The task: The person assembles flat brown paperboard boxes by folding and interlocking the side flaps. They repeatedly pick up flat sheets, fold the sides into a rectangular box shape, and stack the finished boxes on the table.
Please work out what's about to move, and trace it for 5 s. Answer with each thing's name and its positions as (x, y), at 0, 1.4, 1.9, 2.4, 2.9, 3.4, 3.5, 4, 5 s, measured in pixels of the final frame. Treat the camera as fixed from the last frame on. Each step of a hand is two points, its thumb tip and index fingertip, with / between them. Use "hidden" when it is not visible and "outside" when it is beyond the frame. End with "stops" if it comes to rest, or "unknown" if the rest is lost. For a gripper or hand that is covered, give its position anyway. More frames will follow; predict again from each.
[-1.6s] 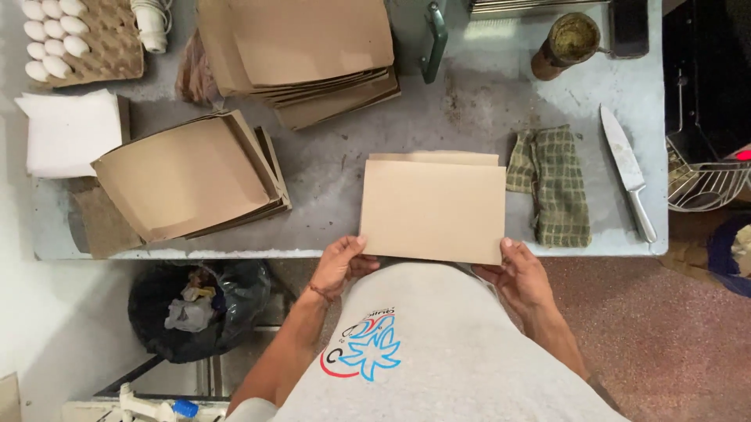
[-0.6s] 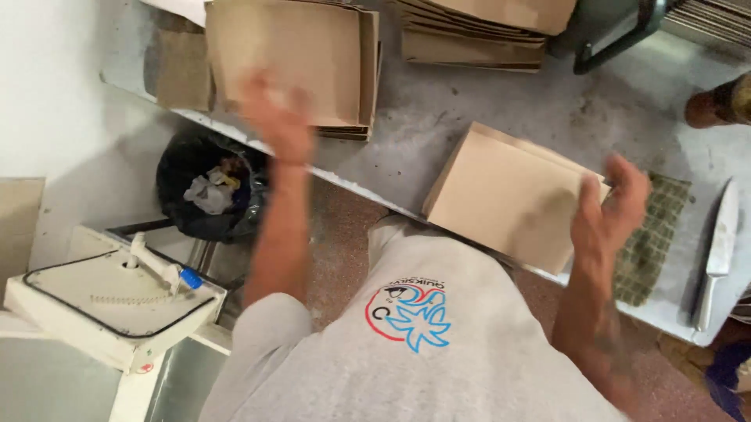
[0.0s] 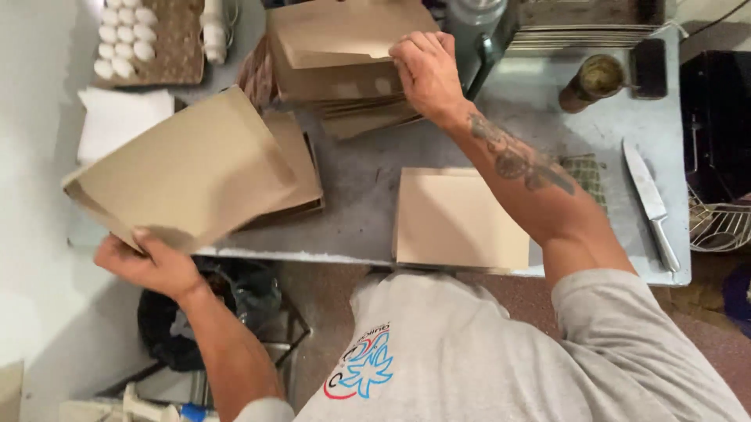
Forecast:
brown paperboard box tray: (182, 173) (449, 269) hidden hidden hidden hidden hidden hidden hidden
brown paperboard box lid: (349, 49) (474, 213) (460, 228) (470, 220) (470, 217) (459, 221) (459, 221) (459, 221) hidden
brown paperboard box tray: (293, 164) (293, 164) (293, 164) (293, 164) (293, 164) (240, 159) (305, 164) (486, 228) (488, 231)
brown paperboard box lid: hidden (355, 83) (355, 83) (355, 83) (355, 83) (355, 83) (355, 83) (355, 83) (442, 160)
left hand: (146, 232)/(138, 242) (423, 176)/(404, 160) (389, 232)/(384, 249) (394, 237)/(389, 252) (359, 212)/(346, 218) (295, 196)/(283, 214) (350, 232)/(319, 252) (402, 212)/(403, 214) unknown
right hand: (404, 60)/(396, 63) (547, 201)/(552, 198) (524, 255)/(522, 260) (535, 249)/(534, 259) (547, 243)/(557, 247) (556, 198)/(562, 194) (512, 187)/(517, 181) (557, 220)/(569, 185) (606, 219)/(603, 211)

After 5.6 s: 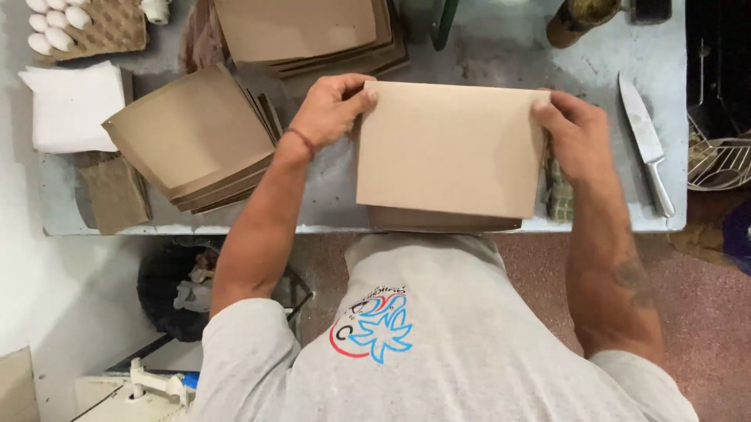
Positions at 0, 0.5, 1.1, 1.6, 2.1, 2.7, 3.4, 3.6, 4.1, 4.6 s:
brown paperboard box lid: (452, 149) (445, 188) (444, 182) (445, 167) (443, 167) (438, 174) stops
brown paperboard box tray: (188, 131) (188, 131) (188, 131) (188, 131) (188, 131) (188, 131) (228, 127) (430, 153) (433, 179) (433, 179)
brown paperboard box lid: (299, 26) (299, 26) (299, 26) (299, 26) (299, 26) (299, 26) (299, 26) (299, 26) (299, 26) (117, 46)
left hand: (373, 99)/(377, 95) (378, 168)/(366, 149) (364, 217)/(363, 224) (375, 221)/(365, 227) (371, 215)/(364, 220) (297, 184)/(287, 191) (187, 192)/(150, 189) (342, 193)/(320, 164) (283, 112)/(266, 81) (179, 59)/(150, 6)
right hand: (535, 110)/(529, 100) (511, 174)/(533, 161) (522, 224)/(521, 226) (520, 225)/(524, 227) (520, 211)/(527, 209) (534, 204)/(549, 210) (556, 84)/(576, 46) (518, 91)/(511, 72) (592, 139)/(608, 110) (544, 158)/(566, 113)

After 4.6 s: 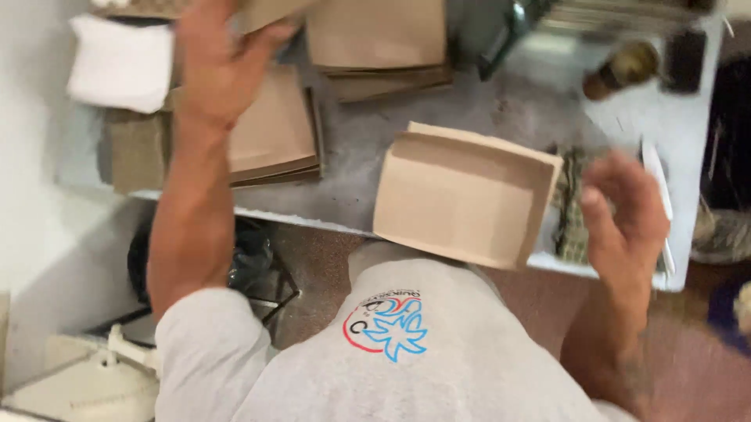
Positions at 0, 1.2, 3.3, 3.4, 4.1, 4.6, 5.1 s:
brown paperboard box lid: (272, 12) (465, 209) hidden hidden hidden hidden hidden
brown paperboard box lid: (375, 32) (375, 32) hidden (559, 194) (485, 207) (480, 215) (472, 217)
left hand: (280, 35)/outside (383, 212)/(373, 227) (380, 193)/(351, 136) (350, 167)/(366, 115) (412, 147)/(402, 126) (407, 155)/(403, 140) (398, 187)/(392, 175)
right hand: (587, 194)/(616, 156) (527, 259)/(525, 271) unknown

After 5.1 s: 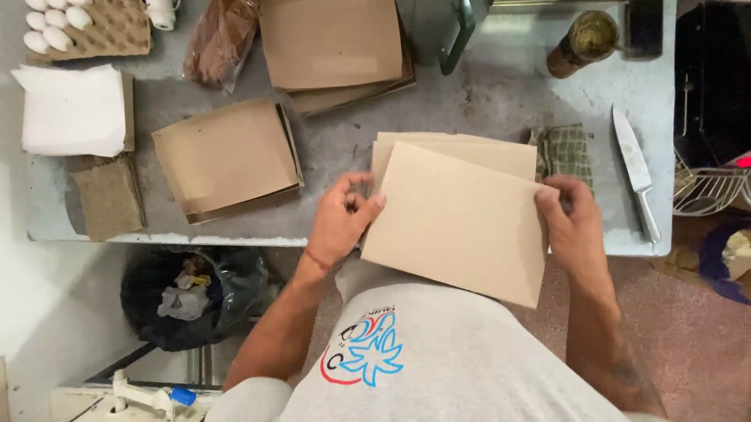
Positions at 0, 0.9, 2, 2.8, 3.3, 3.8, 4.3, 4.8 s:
brown paperboard box lid: (458, 223) (460, 194) (445, 178) (428, 188) (428, 188) (428, 188) (428, 188) hidden
brown paperboard box tray: (225, 158) (225, 158) (225, 158) (234, 150) (161, 114) (450, 198) (450, 198) hidden
brown paperboard box lid: (331, 41) (331, 41) (331, 41) (326, 27) (435, 4) (668, 351) (475, 228) (436, 209)
left hand: (381, 198)/(374, 186) (367, 229)/(355, 245) (356, 151)/(394, 143) (190, 175)/(181, 174) (146, 169)/(90, 152) (377, 193)/(336, 127) (416, 147)/(413, 126) (380, 120)/(360, 122)
right hand: (543, 189)/(544, 189) (539, 241)/(542, 246) (568, 157)/(537, 155) (401, 68)/(397, 73) (483, 30)/(483, 9) (702, 133)/(719, 128) (616, 171)/(599, 175) (535, 161)/(532, 172)

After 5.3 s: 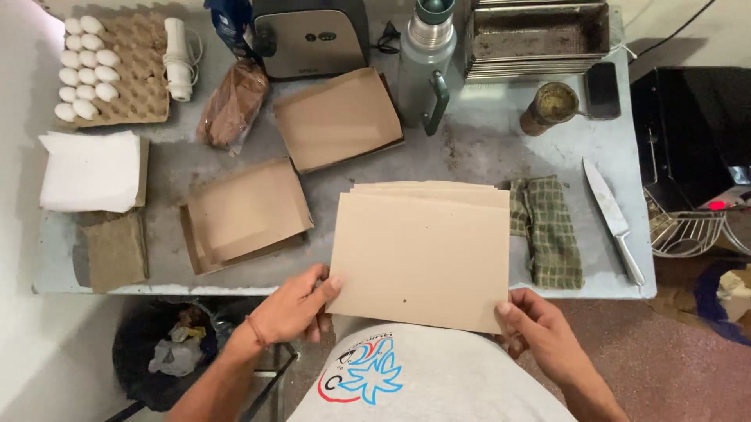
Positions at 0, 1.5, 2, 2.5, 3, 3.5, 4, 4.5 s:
brown paperboard box lid: (420, 260) (489, 235) (489, 235) (489, 235) hidden hidden hidden hidden
brown paperboard box tray: (249, 211) (211, 205) (318, 212) (404, 227) (413, 256) (422, 283) stops
brown paperboard box lid: (338, 118) (344, 116) (323, 100) (370, 133) (470, 205) (408, 205) (414, 263) (439, 237)
left hand: (340, 281)/(332, 293) (240, 246)/(239, 246) (332, 300)/(339, 289) (402, 299)/(405, 304) (319, 213)/(282, 131) (308, 168)/(303, 168) (327, 214)/(326, 197) (304, 239)/(308, 250)
right hand: (503, 304)/(502, 312) (389, 140)/(395, 134) (400, 135)/(396, 133) unknown

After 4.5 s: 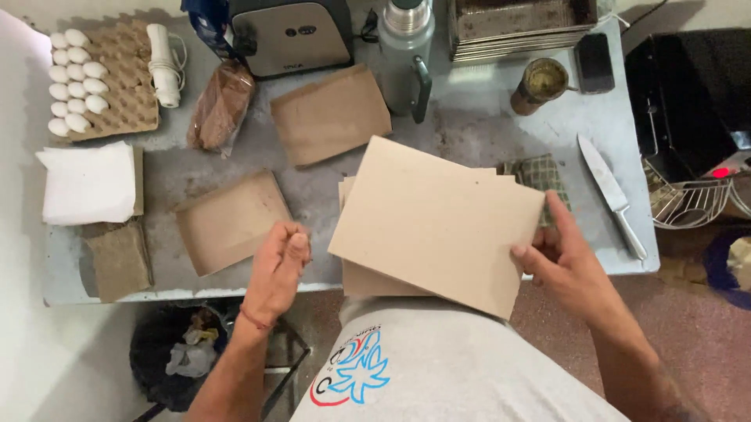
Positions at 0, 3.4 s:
brown paperboard box lid: (437, 225) (501, 206)
brown paperboard box tray: (232, 223) (334, 191)
left hand: (299, 237)/(305, 247) (238, 214)/(221, 206)
right hand: (519, 247)/(552, 191) (723, 231)/(711, 208)

